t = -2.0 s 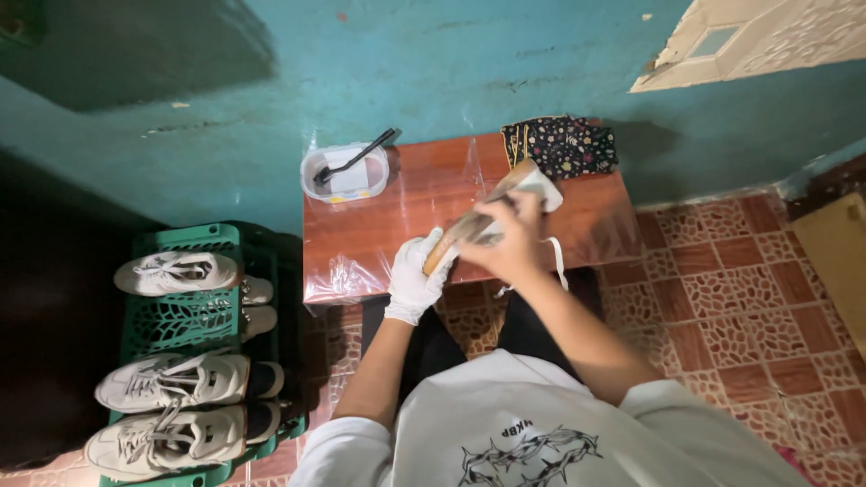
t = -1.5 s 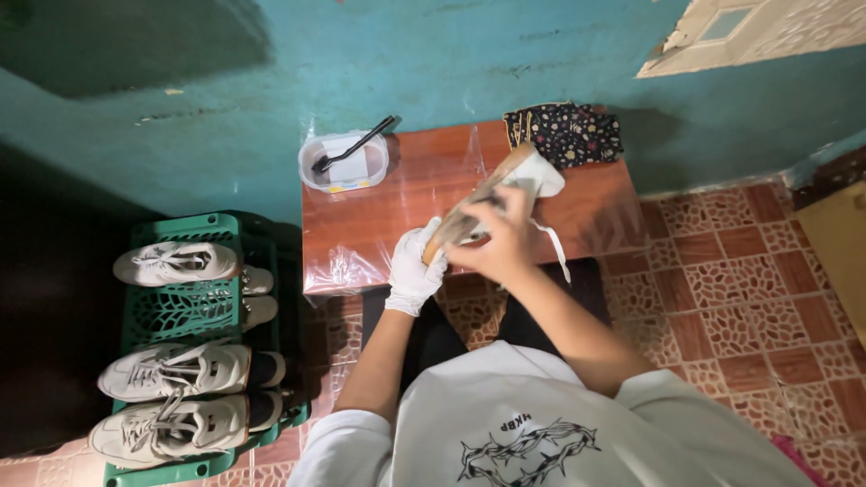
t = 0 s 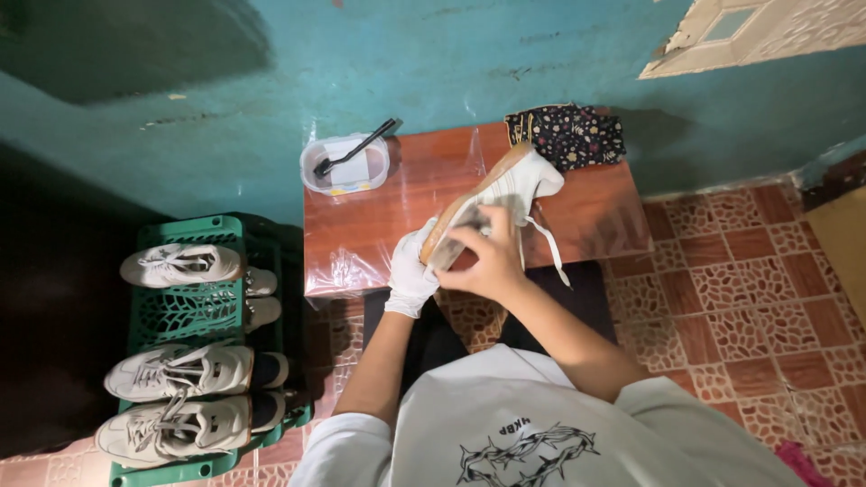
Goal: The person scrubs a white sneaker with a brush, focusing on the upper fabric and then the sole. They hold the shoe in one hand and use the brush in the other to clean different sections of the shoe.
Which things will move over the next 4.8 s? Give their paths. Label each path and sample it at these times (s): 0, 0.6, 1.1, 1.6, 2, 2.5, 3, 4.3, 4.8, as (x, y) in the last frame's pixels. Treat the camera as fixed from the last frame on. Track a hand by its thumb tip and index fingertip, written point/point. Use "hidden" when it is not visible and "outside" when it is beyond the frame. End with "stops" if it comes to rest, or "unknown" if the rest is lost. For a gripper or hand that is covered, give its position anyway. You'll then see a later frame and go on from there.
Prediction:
white sneaker with gum sole: (492, 200) (491, 200) (488, 206) (480, 205) (461, 203) (473, 208) (459, 206) (443, 210) (438, 201)
small gray scrub brush: (463, 233) (466, 230) (575, 196) (508, 207) (506, 186) (550, 157) (524, 197) (515, 206) (511, 206)
left hand: (450, 266)/(438, 218) (448, 259)/(437, 217) (456, 256)/(439, 221) (443, 249)/(409, 209) (437, 226)/(385, 193) (434, 228)/(385, 193) (444, 200)/(399, 170) (425, 220)/(427, 204) (420, 210)/(426, 193)
right hand: (435, 271)/(449, 232) (445, 265)/(458, 224) (574, 212)/(585, 171) (519, 214)/(512, 182) (522, 179)/(508, 159) (570, 136)/(563, 129) (535, 185)/(528, 173) (534, 204)/(521, 187) (527, 203)/(517, 187)

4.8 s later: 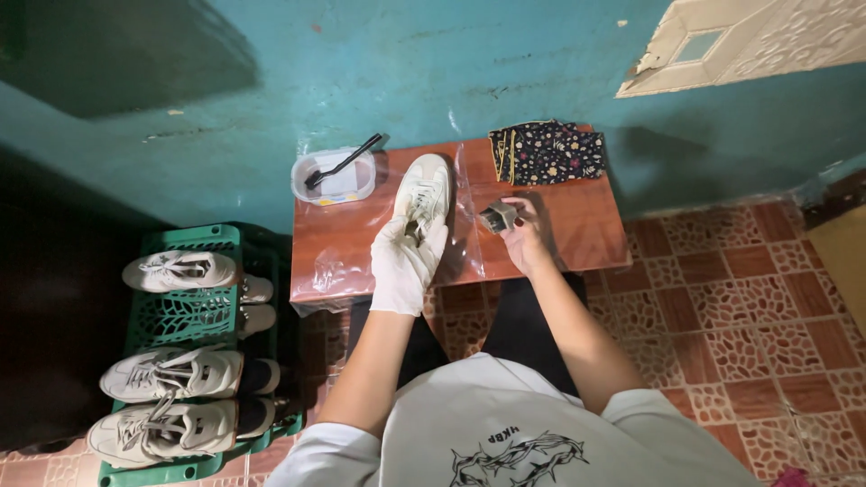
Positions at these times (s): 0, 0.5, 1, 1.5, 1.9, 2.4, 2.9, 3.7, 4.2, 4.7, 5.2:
white sneaker with gum sole: (424, 210) (458, 204) (446, 215) (411, 206) (440, 217) (447, 215) (445, 209) (443, 205) (439, 223) (441, 188) (443, 194)
small gray scrub brush: (499, 216) (507, 216) (510, 216) (507, 214) (508, 216) (494, 217) (486, 237) (471, 249) (377, 163) (341, 172) (351, 167)
left hand: (405, 219)/(412, 202) (398, 220)/(416, 203) (389, 212)/(403, 207) (381, 206)/(381, 203) (417, 203)/(417, 209) (427, 204)/(426, 208) (418, 203)/(416, 206) (415, 199)/(415, 201) (412, 202)/(412, 204) (407, 206)/(412, 206) (414, 211)/(417, 211)
right hand: (514, 214)/(506, 198) (523, 215)/(514, 198) (525, 215)/(517, 198) (520, 214)/(515, 196) (513, 218)/(522, 196) (495, 217)/(505, 194) (508, 227)/(494, 225) (464, 260)/(477, 235) (363, 165)/(377, 144) (331, 187)/(342, 143) (357, 188)/(349, 155)

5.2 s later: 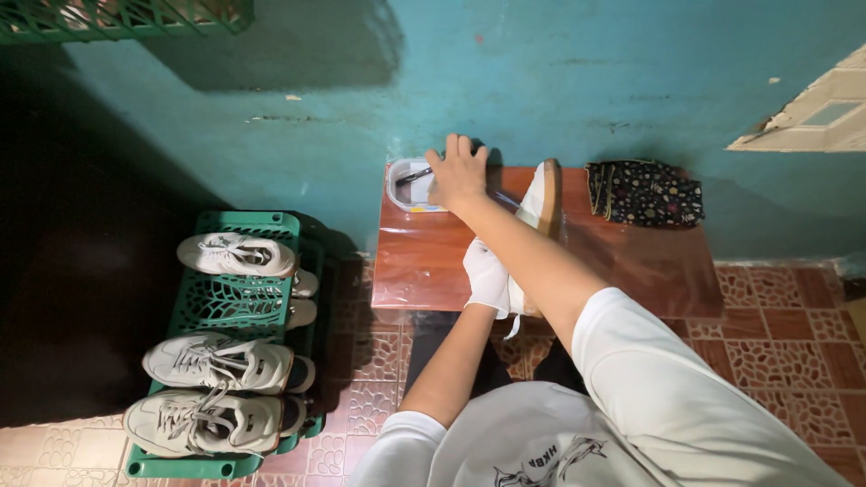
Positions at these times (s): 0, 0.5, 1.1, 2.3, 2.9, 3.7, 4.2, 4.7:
white sneaker with gum sole: (536, 216) (528, 248) (529, 251) (532, 252) (532, 226) (553, 214) (543, 215) (542, 217)
small gray scrub brush: (443, 174) (457, 171) (463, 179) (467, 180) (594, 252) (556, 262) (558, 265) (552, 272)
left hand: (504, 228)/(503, 229) (506, 227)/(501, 227) (510, 228)/(505, 226) (509, 229)/(506, 228) (503, 219)/(502, 221) (561, 309)/(551, 227) (559, 290)/(538, 229) (552, 280)/(537, 230)
right hand: (436, 195)/(436, 160) (447, 168)/(475, 147) (448, 186)/(476, 153) (453, 198)/(476, 154) (599, 254)/(616, 236) (558, 258)/(569, 246) (560, 265)/(567, 238) (550, 275)/(563, 249)

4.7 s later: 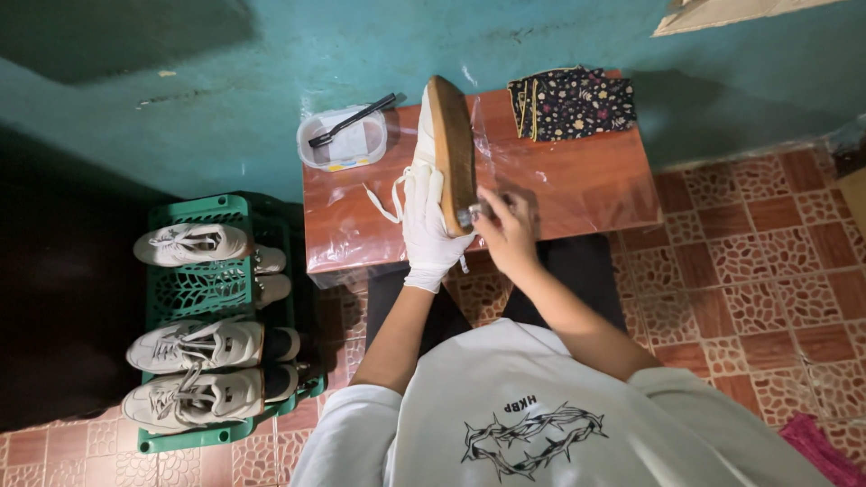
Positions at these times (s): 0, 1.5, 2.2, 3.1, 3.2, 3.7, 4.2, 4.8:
small gray scrub brush: (472, 214) (480, 215) (485, 208) (477, 207) (487, 195) (478, 201) (475, 202) (479, 195)
right hand: (471, 218)/(479, 188) (473, 225)/(489, 197) (480, 213)/(497, 185) (465, 211)/(485, 178) (480, 200)/(499, 172) (470, 199)/(488, 168) (468, 205)/(484, 171) (478, 196)/(486, 166)

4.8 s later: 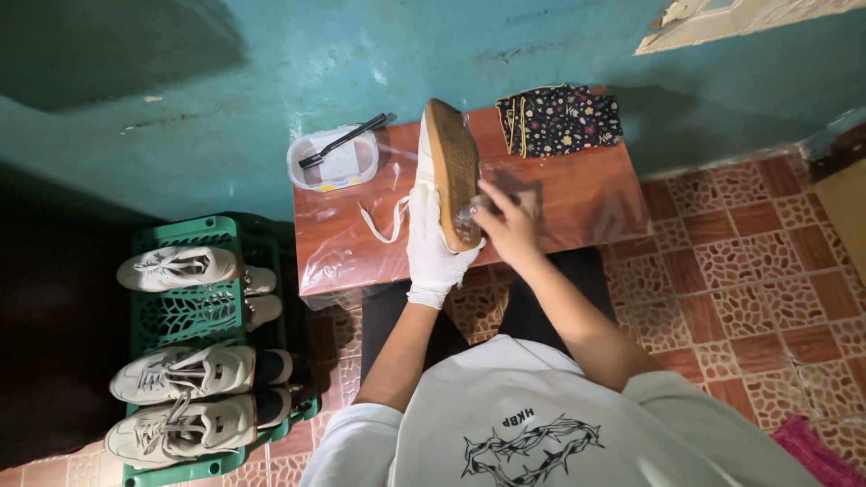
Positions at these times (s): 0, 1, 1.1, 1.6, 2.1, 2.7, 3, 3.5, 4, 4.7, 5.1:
right hand: (474, 209)/(480, 179) (465, 220)/(469, 183) (471, 210)/(473, 181) (473, 202)/(468, 180) (458, 207)/(455, 191) (473, 204)/(478, 184) (464, 197)/(476, 183) (458, 201)/(470, 190) (453, 211)/(468, 200) (466, 195)/(480, 186) (456, 204)/(470, 194)

